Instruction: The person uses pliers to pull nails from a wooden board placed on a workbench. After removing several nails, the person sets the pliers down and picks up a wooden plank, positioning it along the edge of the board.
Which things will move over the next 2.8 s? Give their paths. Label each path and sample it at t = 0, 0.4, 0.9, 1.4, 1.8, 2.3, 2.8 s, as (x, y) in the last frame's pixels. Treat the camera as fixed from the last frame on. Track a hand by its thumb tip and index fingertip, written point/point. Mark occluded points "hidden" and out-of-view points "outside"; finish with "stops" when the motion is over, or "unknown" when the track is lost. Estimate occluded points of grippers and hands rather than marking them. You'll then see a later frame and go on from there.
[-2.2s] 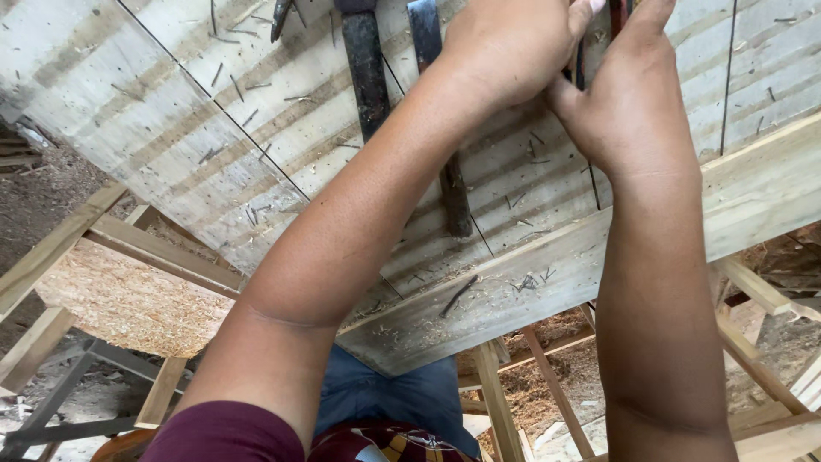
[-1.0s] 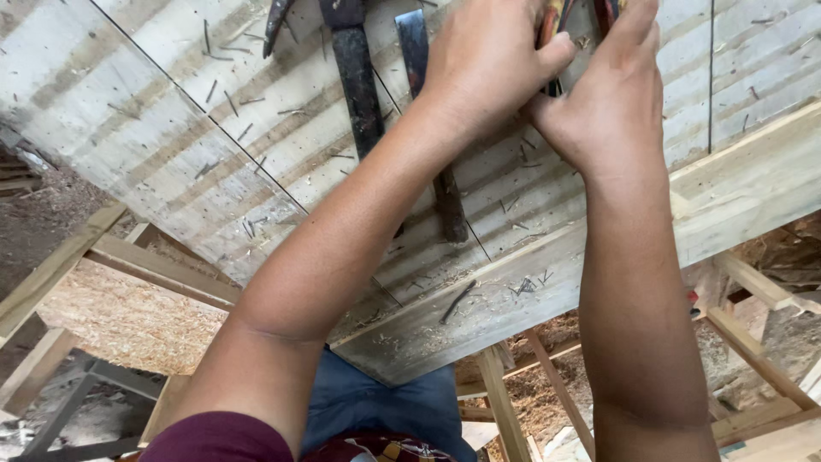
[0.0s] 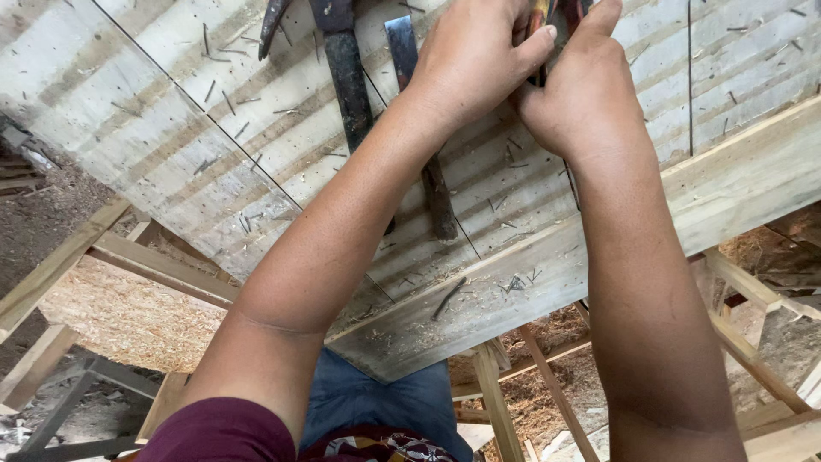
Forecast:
red and black pliers: (559, 18) (569, 10) (561, 3) outside outside outside (544, 13)
left hand: (551, 33)/(523, 34) (557, 37)/(524, 39) (536, 25)/(513, 11) (525, 25)/outside (529, 24)/outside (526, 24)/outside (521, 35)/outside
right hand: (528, 71)/(602, 8) (519, 70)/(609, 21) (498, 79)/outside (517, 49)/outside (514, 44)/outside (499, 65)/outside (506, 65)/outside

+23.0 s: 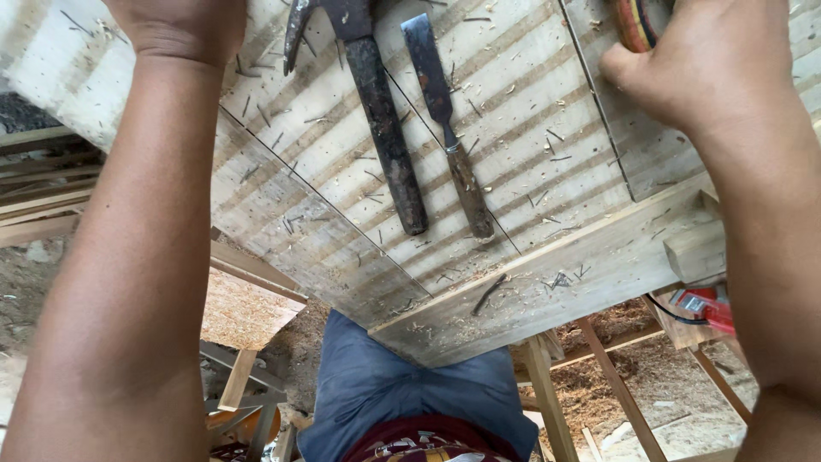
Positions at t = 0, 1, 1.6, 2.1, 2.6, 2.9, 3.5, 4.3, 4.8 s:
red and black pliers: (648, 15) (589, 23) outside outside outside outside outside outside outside
right hand: (625, 57)/(663, 15) (619, 68)/(630, 7) (580, 54)/outside (542, 77)/outside (537, 100)/outside (539, 97)/outside (553, 102)/outside (566, 74)/outside (557, 106)/outside

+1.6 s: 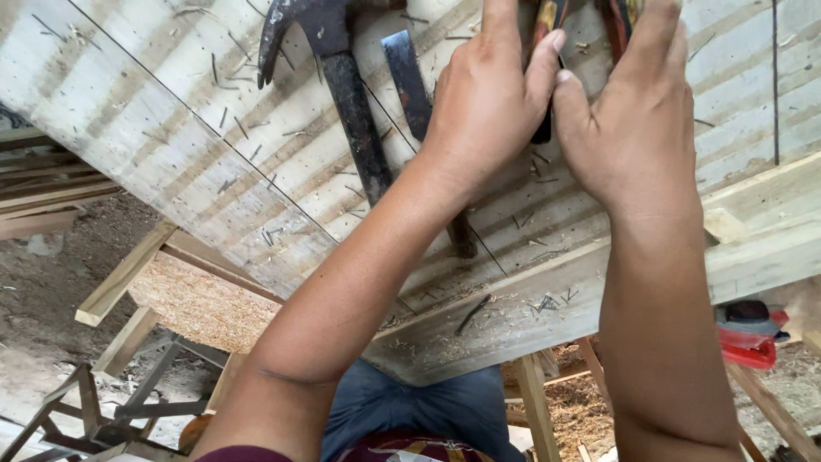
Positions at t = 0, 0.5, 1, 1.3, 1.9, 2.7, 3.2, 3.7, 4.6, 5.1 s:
red and black pliers: (585, 21) (592, 22) (599, 20) (600, 12) (601, 12) (603, 14) outside (610, 9) (606, 9) (611, 32)
left hand: (553, 38)/outside outside/(542, 6) outside/(563, 6) (592, 7)/(557, 31) (595, 29)/(551, 49) (600, 30)/(558, 55) (594, 32)/(545, 42) (598, 32)/(551, 46) (600, 38)/(563, 50) (612, 45)/(574, 53)
right hand: (574, 88)/outside (536, 107)/outside (530, 130)/outside (533, 127)/outside (547, 132)/outside (560, 106)/outside (550, 137)/outside (558, 139)/outside (575, 117)/outside (563, 112)/(646, 45)

